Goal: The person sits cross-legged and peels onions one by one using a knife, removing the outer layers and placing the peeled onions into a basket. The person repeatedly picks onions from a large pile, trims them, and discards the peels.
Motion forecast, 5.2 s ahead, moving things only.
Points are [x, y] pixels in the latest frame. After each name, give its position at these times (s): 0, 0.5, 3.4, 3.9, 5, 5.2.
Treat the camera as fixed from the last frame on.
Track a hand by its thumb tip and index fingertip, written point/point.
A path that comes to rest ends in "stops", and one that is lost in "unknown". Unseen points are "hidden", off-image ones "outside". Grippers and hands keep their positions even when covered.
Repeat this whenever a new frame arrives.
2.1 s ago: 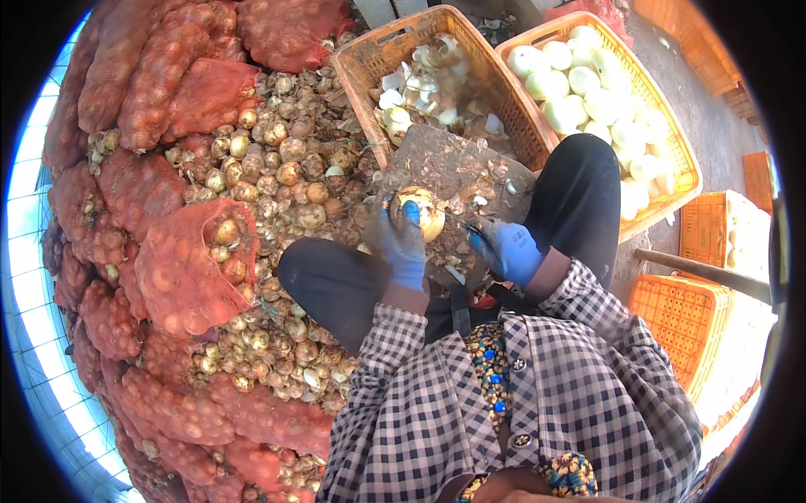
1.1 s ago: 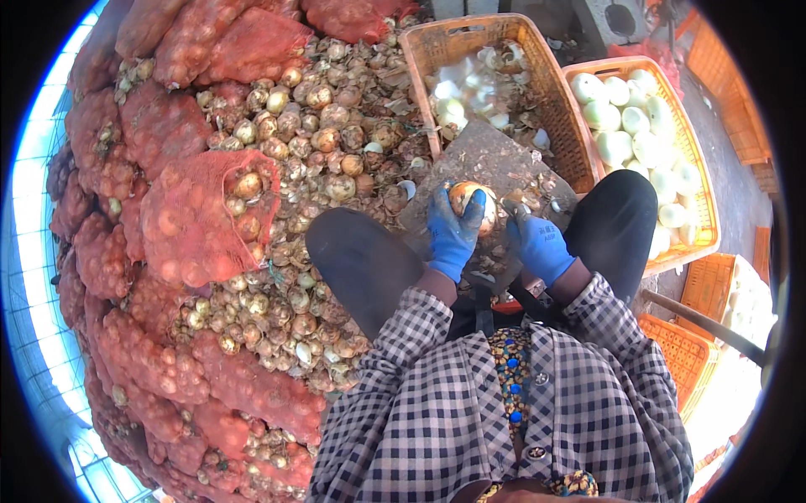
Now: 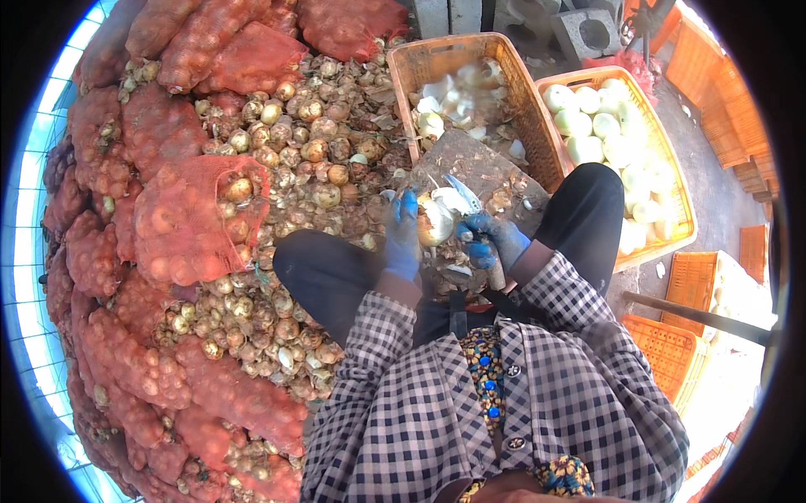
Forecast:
small knife: [471, 204] [473, 153] [486, 188] stops
large round onion: [432, 219] [448, 215] [440, 194] [466, 206] [446, 203] [452, 207]
left hand: [416, 197]/[417, 193] [444, 207]/[424, 184] [452, 205]/[424, 173] [461, 211]/[460, 188] [447, 206]/[439, 183] [457, 212]/[446, 185]
right hand: [470, 219]/[468, 231] [475, 171]/[475, 151] [490, 200]/[484, 185] [498, 229]/[501, 223] [494, 213]/[479, 176] [496, 218]/[487, 186]

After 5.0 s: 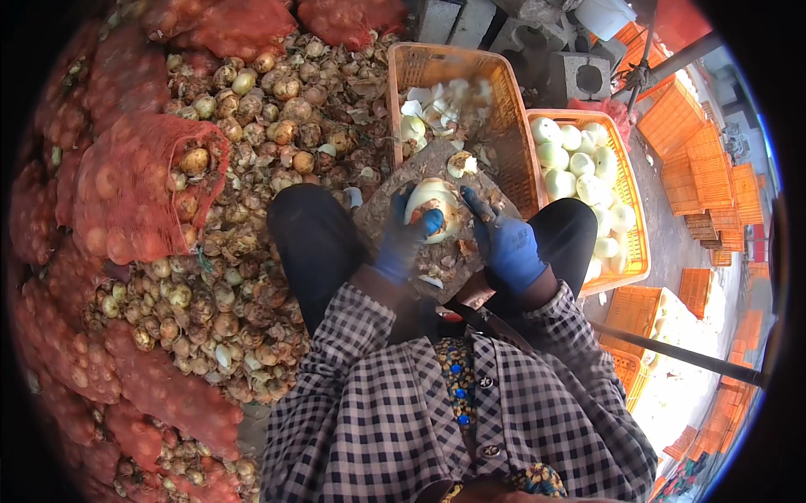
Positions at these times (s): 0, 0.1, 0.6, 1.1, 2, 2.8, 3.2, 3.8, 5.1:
small knife: [474, 207] [472, 209] [491, 221] [447, 239] [456, 239] [621, 172] [515, 177] [628, 136] [493, 186]
large round onion: [432, 210] [435, 215] [425, 227] [428, 216] [435, 208] hidden hidden hidden hidden
left hand: [436, 214]/[425, 189] [442, 221]/[431, 192] [432, 241]/[425, 201] [428, 233]/[404, 199] [420, 212]/[418, 188] [446, 210]/[429, 174] [459, 131]/[431, 105] [372, 178]/[366, 161] [237, 251]/[245, 247]
right hand: [476, 228]/[471, 191] [475, 233]/[472, 201] [493, 240]/[484, 237] [449, 255]/[450, 250] [468, 236]/[455, 242] [615, 187]/[611, 184] [531, 197]/[524, 182] [618, 155]/[612, 154] [494, 204]/[488, 203]

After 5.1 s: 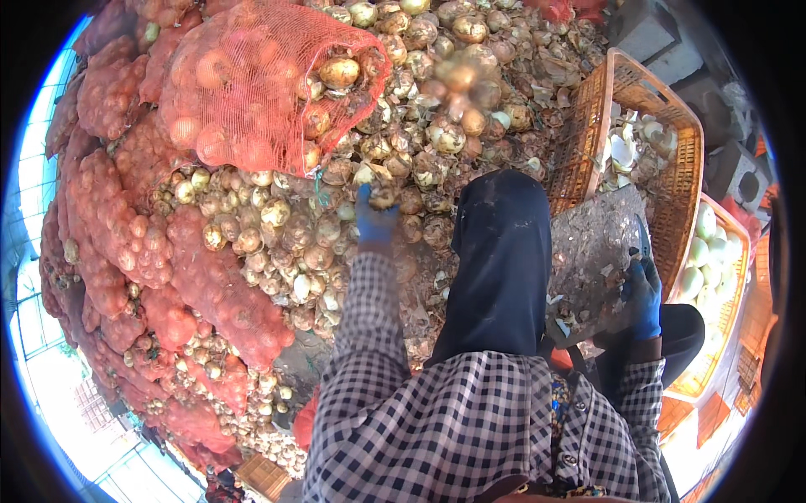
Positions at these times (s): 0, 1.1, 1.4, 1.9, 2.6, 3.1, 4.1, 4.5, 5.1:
small knife: [644, 241] [650, 220] [628, 230] [603, 250] [597, 261] [601, 246] [625, 244] [614, 237] [624, 235]
blotchy yellow onion: [382, 197] [622, 242] [599, 240] [573, 248] [566, 252] [582, 247] [605, 256] [596, 247] [596, 246]
left hand: [364, 181]/[373, 178] [627, 244]/[621, 209] [585, 255]/[603, 225] [570, 270]/[569, 226] [562, 270]/[560, 225] [572, 265]/[570, 228] [596, 268]/[602, 225] [583, 259]/[592, 223] [595, 258]/[589, 216]
right hand: [638, 260]/[632, 254] [633, 251]/[627, 232] [615, 254]/[612, 240] [593, 285]/[590, 261] [589, 281]/[586, 263] [592, 262]/[589, 251] [611, 274]/[616, 247] [595, 267]/[606, 240] [609, 260]/[608, 243]

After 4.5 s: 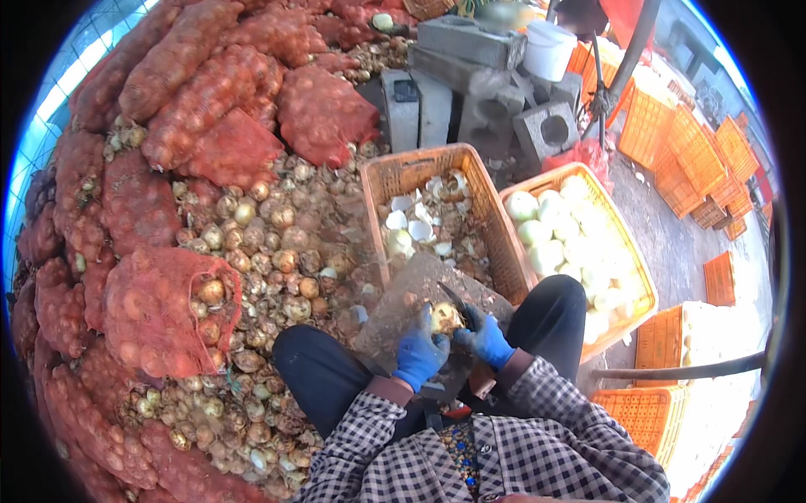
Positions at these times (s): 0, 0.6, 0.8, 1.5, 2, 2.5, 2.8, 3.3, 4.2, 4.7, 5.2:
small knife: [456, 301] [461, 292] [458, 299] [434, 285] [441, 333] [436, 321] [434, 317] [451, 291] [420, 282] [441, 342] [431, 330]
blotchy yellow onion: [443, 321] [443, 320] [444, 326] [411, 312] [417, 328] [408, 334] [404, 341] [411, 332] [404, 326] stops
left hand: [439, 338]/[424, 307] [446, 330]/[422, 303] [454, 341]/[422, 309] [423, 330]/[400, 305] [438, 338]/[402, 313] [414, 352]/[387, 322] [408, 363]/[384, 329] [417, 350]/[394, 317] [418, 332]/[390, 309] [406, 323]/[398, 308] [412, 322]/[391, 304]
right hand: [454, 335]/[453, 308] [461, 321]/[456, 308] [461, 318]/[454, 315] [433, 308]/[430, 300] [445, 353]/[447, 328] [436, 342]/[431, 330] [439, 337]/[431, 333] [450, 310]/[454, 301] [421, 304]/[427, 293] [451, 363]/[445, 335] [442, 347]/[440, 336]

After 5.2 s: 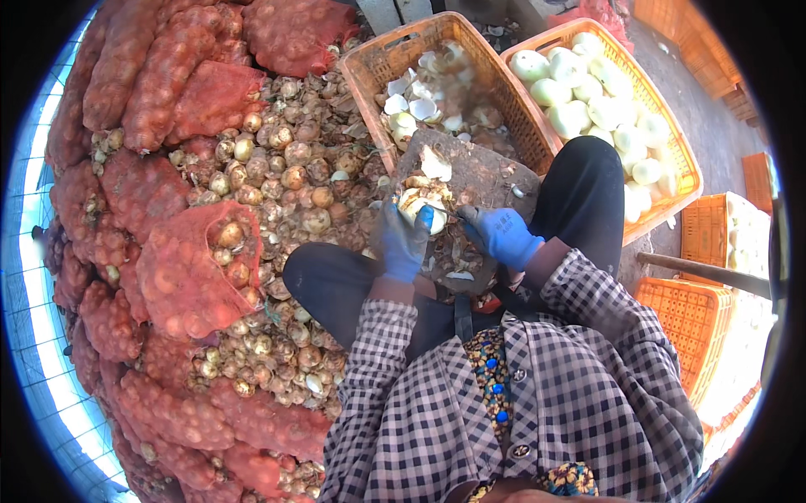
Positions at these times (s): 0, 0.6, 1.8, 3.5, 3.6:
small knife: [453, 211] [434, 193] [423, 212] [471, 219] [475, 214]
blotchy yellow onion: [422, 210] [410, 190] [391, 206] [440, 207] [440, 206]
left hand: [428, 206]/[405, 190] [426, 205]/[390, 190] [409, 205]/[372, 196] [439, 227]/[417, 211] [439, 226]/[418, 210]
right hand: [468, 230]/[465, 217] [445, 221]/[445, 207] [419, 241]/[414, 233] [480, 238]/[475, 221] [482, 231]/[478, 215]

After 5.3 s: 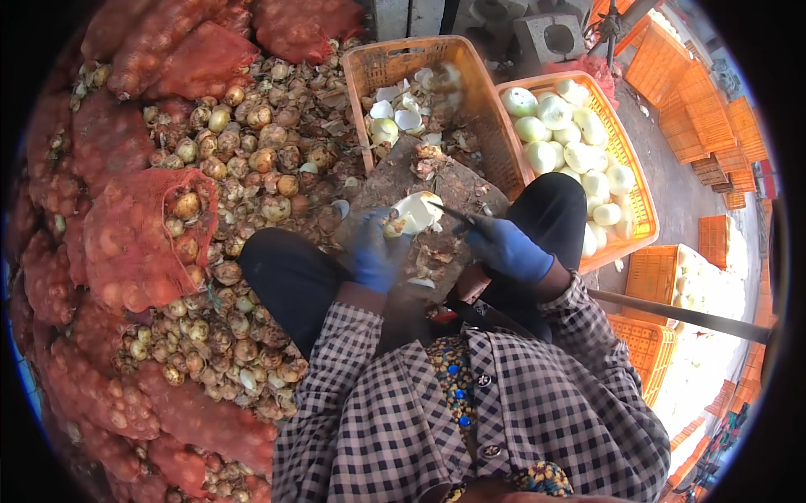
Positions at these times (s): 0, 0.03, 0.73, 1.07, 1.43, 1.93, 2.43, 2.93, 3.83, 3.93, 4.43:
small knife: [456, 215] [450, 223] [448, 236] [442, 240] [446, 239] [450, 231] [443, 235] [446, 227] hidden hidden hidden
blotchy yellow onion: [405, 219] [405, 219] [410, 227] [402, 222] [406, 226] [397, 219] [420, 208] [400, 220] [506, 167] [572, 175] hidden
left hand: [408, 236]/[389, 215] [408, 237]/[391, 216] [396, 239]/[386, 223] [400, 233]/[378, 208] [386, 235]/[376, 215] [406, 221]/[383, 188] [421, 223]/[415, 178] [406, 221]/[400, 186] [515, 199]/[501, 131] [562, 201]/[577, 142] [373, 208]/[344, 184]
right hand: [479, 231]/[472, 223] [470, 238]/[466, 229] [453, 252]/[444, 255] [443, 252]/[440, 252] [443, 254]/[434, 253] [452, 244]/[438, 249] [443, 248]/[428, 243] [445, 232]/[430, 232] [436, 241]/[432, 228] [433, 236]/[429, 216] [416, 264]/[407, 253]

